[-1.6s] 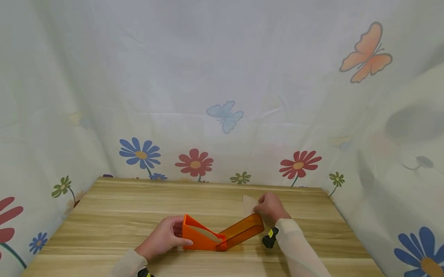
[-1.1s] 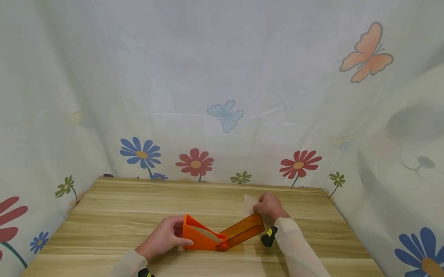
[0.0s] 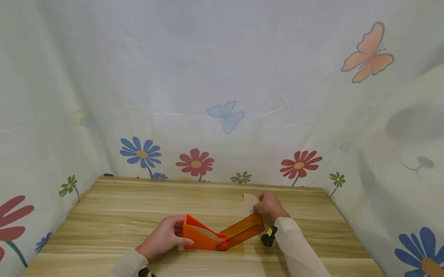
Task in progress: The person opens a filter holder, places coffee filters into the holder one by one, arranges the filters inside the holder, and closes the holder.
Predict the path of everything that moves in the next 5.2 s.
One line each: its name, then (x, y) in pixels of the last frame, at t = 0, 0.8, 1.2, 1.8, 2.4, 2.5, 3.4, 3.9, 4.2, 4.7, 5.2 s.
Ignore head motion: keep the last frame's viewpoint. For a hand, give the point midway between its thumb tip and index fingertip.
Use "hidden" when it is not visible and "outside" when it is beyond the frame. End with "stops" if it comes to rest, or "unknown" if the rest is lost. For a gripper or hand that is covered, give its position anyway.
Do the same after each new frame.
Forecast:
brown paper coffee filter: (252, 205) (252, 205) (253, 206) (254, 206) (250, 201) (248, 201) (231, 200) (220, 206) (217, 209) (215, 213) (211, 221)
right hand: (259, 203) (260, 206) (262, 206) (259, 202) (258, 200) (258, 200) (240, 203) (227, 208) (226, 210) (220, 213) (215, 220)

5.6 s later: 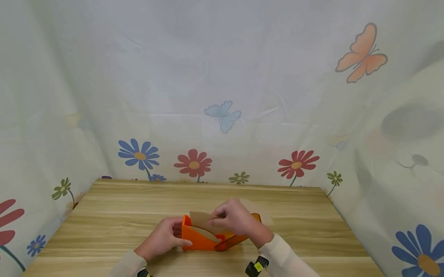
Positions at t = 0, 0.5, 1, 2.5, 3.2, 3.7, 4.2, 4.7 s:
brown paper coffee filter: (206, 222) (205, 224) (204, 226) (202, 226) (201, 230) hidden hidden hidden
right hand: (211, 221) (210, 224) (211, 227) (212, 229) (210, 237) (206, 234) (208, 228) (229, 201)

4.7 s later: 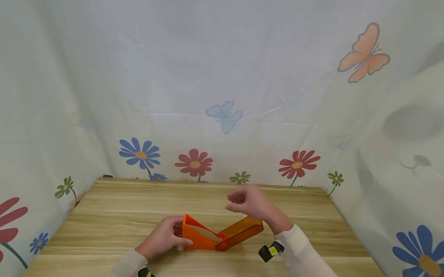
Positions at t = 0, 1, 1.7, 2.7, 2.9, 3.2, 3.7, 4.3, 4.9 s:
right hand: (230, 200) (253, 198) (254, 204) (254, 210) (254, 211) (254, 210) (255, 206) stops

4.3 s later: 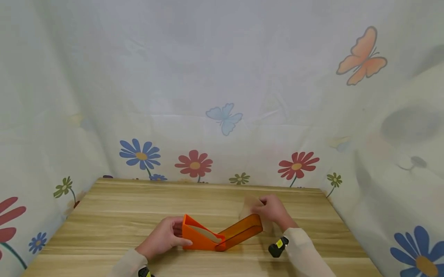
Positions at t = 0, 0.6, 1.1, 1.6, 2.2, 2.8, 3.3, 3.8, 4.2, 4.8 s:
brown paper coffee filter: (254, 209) (252, 208) (250, 204) (240, 201) (228, 204) (216, 209) (208, 213) (207, 218) (206, 222) (205, 225)
right hand: (258, 208) (257, 206) (257, 201) (244, 199) (233, 202) (219, 205) (210, 208) (209, 213) (208, 218) (204, 222)

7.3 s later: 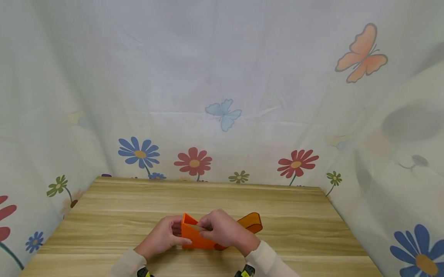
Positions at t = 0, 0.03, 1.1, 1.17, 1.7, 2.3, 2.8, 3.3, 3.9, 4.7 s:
right hand: (201, 232) (201, 232) (236, 222) (240, 221) (252, 217) (251, 217) (249, 215) (247, 214) (244, 213) (214, 209)

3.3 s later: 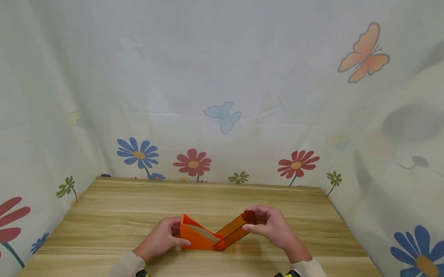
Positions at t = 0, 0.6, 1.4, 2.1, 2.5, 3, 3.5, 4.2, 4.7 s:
right hand: (246, 217) (243, 215) (213, 212) (199, 213) (194, 215) (190, 217) (188, 219) (212, 231) (217, 231)

